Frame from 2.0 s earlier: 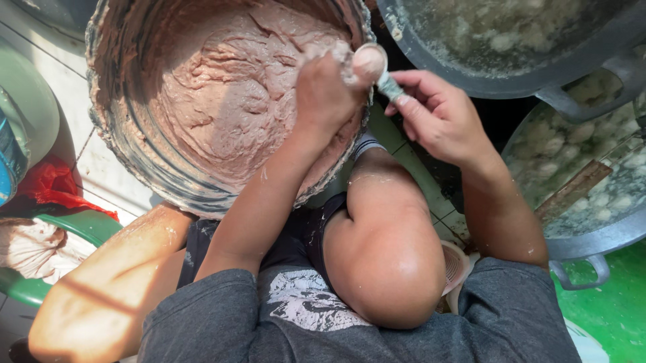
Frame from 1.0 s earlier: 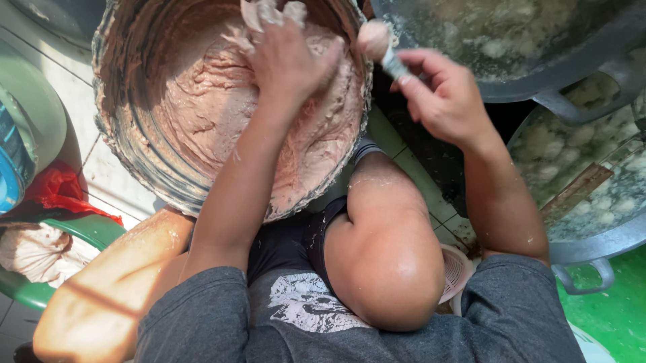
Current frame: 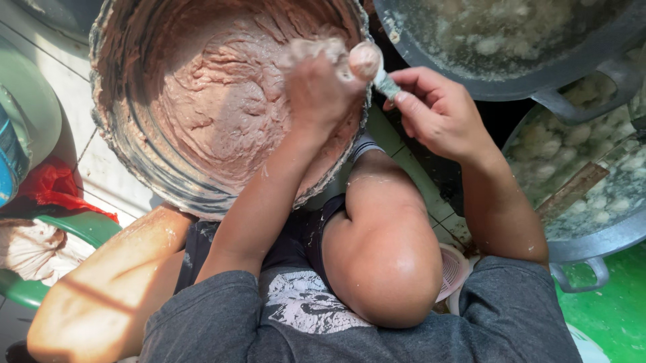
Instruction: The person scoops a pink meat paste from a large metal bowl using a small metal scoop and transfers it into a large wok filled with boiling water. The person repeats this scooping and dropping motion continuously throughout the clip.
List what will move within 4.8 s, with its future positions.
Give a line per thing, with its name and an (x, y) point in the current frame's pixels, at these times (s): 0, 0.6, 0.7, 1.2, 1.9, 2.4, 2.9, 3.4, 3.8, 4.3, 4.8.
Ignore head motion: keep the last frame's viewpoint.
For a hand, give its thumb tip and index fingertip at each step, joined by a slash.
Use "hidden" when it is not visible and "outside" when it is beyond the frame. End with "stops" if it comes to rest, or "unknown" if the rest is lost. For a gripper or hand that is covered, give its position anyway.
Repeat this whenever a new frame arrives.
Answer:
small metal scoop: (376, 74) (374, 75) (368, 80) (450, 9) (398, 23) (437, 6) (370, 84) (392, 69) (378, 81) (467, 9) (384, 80)
left hand: (359, 71)/(338, 67) (365, 66)/(353, 65) (366, 70)/(353, 67) (355, 65)/(344, 61) (325, 25)/(283, 8) (353, 54)/(343, 63) (364, 73)/(346, 63) (363, 74)/(349, 71) (341, 68)/(332, 54) (320, 55)/(303, 67) (369, 79)/(356, 70)
right hand: (401, 94)/(391, 79) (393, 95)/(387, 72) (387, 100)/(378, 79) (445, 35)/(446, 11) (409, 52)/(408, 26) (439, 39)/(442, 22) (392, 106)/(382, 86) (414, 94)/(408, 71) (401, 99)/(390, 83) (474, 40)/(482, 15) (408, 105)/(402, 83)

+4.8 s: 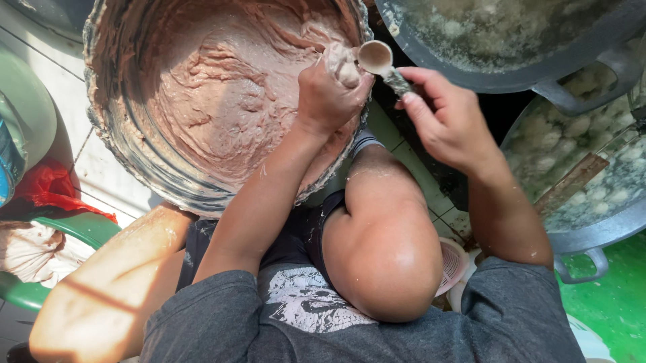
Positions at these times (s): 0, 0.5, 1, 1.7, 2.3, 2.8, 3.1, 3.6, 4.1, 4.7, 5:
small metal scoop: (385, 69) (418, 48) (370, 86) (366, 97) (368, 92) (459, 11) (394, 60) (374, 76) (389, 61) (425, 19) (377, 68)
pink meat paste: (242, 96) (244, 95) (245, 92) (257, 89) (250, 92) (244, 92) stops
left hand: (369, 69)/(356, 60) (358, 68)/(341, 65) (372, 78)/(359, 69) (342, 161)/(351, 108) (332, 144)/(343, 114) (337, 66)/(312, 52) (361, 72)/(348, 68) (365, 68)/(345, 60) (365, 68)/(350, 58) (355, 63)/(340, 56) (362, 69)/(348, 60)
right hand: (409, 94)/(402, 72) (434, 77)/(430, 54) (394, 110)/(383, 88) (361, 118)/(360, 99) (365, 128)/(371, 101) (463, 45)/(477, 19) (419, 86)/(410, 74) (401, 101)/(391, 78) (415, 86)/(409, 59) (438, 50)/(443, 20) (401, 93)/(394, 68)

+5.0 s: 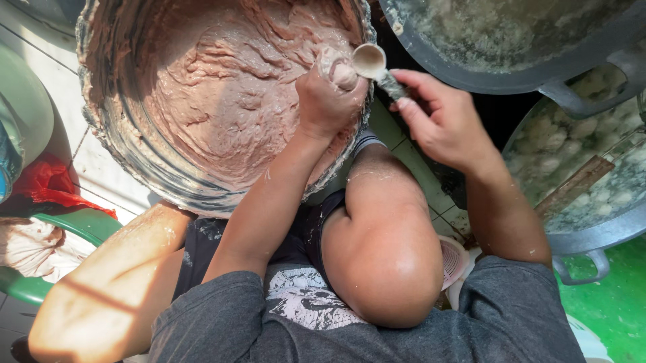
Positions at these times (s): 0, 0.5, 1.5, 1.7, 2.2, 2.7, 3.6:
small metal scoop: (380, 73) (421, 32) hidden hidden hidden hidden hidden
wire skimmer with wooden handle: (591, 174) (591, 174) (575, 196) (617, 216) outside outside outside
pink meat paste: (242, 93) (242, 101) (240, 112) (241, 111) (234, 105) (228, 97) (230, 114)
left hand: (364, 72)/(350, 63) (351, 89)/(326, 78) (318, 126)/(294, 118) (306, 127)/(282, 118) (295, 129)/(275, 118) (291, 119)/(272, 112) (287, 131)/(268, 125)
right hand: (403, 99)/(397, 73) (430, 64)/(434, 34) (528, 220)/(586, 207) (553, 231)/(622, 230) outside outside outside

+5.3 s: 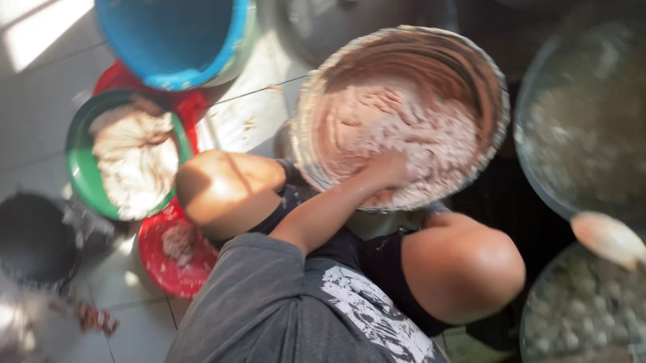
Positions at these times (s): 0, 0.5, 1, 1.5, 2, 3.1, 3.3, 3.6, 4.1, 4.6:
small metal scoop: hidden hidden (640, 147) (591, 155) (525, 135) (510, 140) (557, 131) (553, 136) (515, 137) (596, 128)
pink meat paste: (399, 131) (407, 126) (417, 128) (403, 113) (428, 106) (425, 106) (419, 107) (429, 104) (420, 107) (428, 108)
left hand: (424, 175)/(406, 158) (430, 167)/(411, 151) (414, 80)/(391, 61) (488, 107)/(457, 107) (502, 142)/(495, 132) (500, 141)/(488, 130) (492, 138)/(477, 129) (500, 133)/(492, 128) (485, 134)/(470, 125) (498, 136)/(488, 125)

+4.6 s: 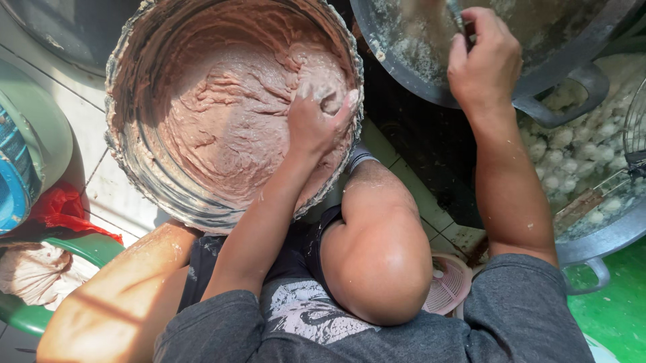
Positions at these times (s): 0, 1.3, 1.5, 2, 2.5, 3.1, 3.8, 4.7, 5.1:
small metal scoop: (455, 14) (360, 104) (361, 95) (425, 23) (361, 79) outside (380, 64) (399, 67) (490, 26)
left hand: (350, 98)/(334, 86) (357, 96)/(348, 89) (357, 93)/(340, 88) (350, 85)/(338, 83) (352, 81)/(333, 69) (335, 62)/(328, 80) (350, 80)/(324, 84) (344, 64)/(329, 60) (336, 32)/(306, 22)
right hand: (461, 37)/(466, 17) (381, 121)/(374, 104) (385, 111)/(375, 96) (433, 53)/(427, 28) (385, 97)/(372, 79) outside (398, 88)/(391, 70) (414, 94)/(409, 66) (484, 58)/(494, 27)

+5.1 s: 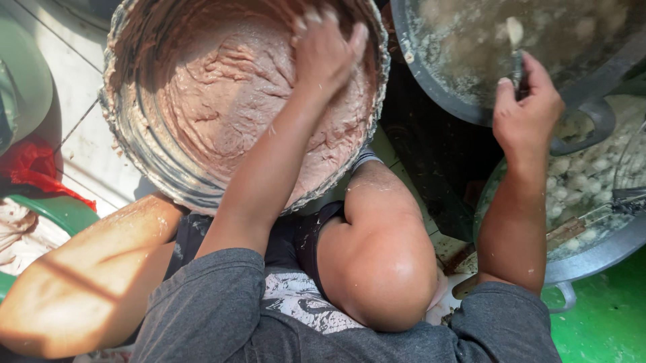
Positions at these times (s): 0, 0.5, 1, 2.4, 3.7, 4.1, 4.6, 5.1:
small metal scoop: (516, 48) (392, 98) (447, 77) (389, 105) (387, 102) (431, 77) (388, 99) (480, 39)
left hand: (360, 26)/(330, 10) (381, 96)/(367, 88) (366, 88)/(352, 81) (381, 100)/(367, 95) (378, 96)/(368, 91) (367, 89)/(344, 83) (381, 90)/(371, 88) (354, 37)/(319, 19)
right hand: (503, 79)/(519, 50) (406, 129)/(401, 100) (448, 108)/(457, 76) (404, 136)/(399, 108) (402, 126)/(399, 106) (436, 104)/(435, 78) (403, 126)/(400, 96) (475, 76)/(491, 40)

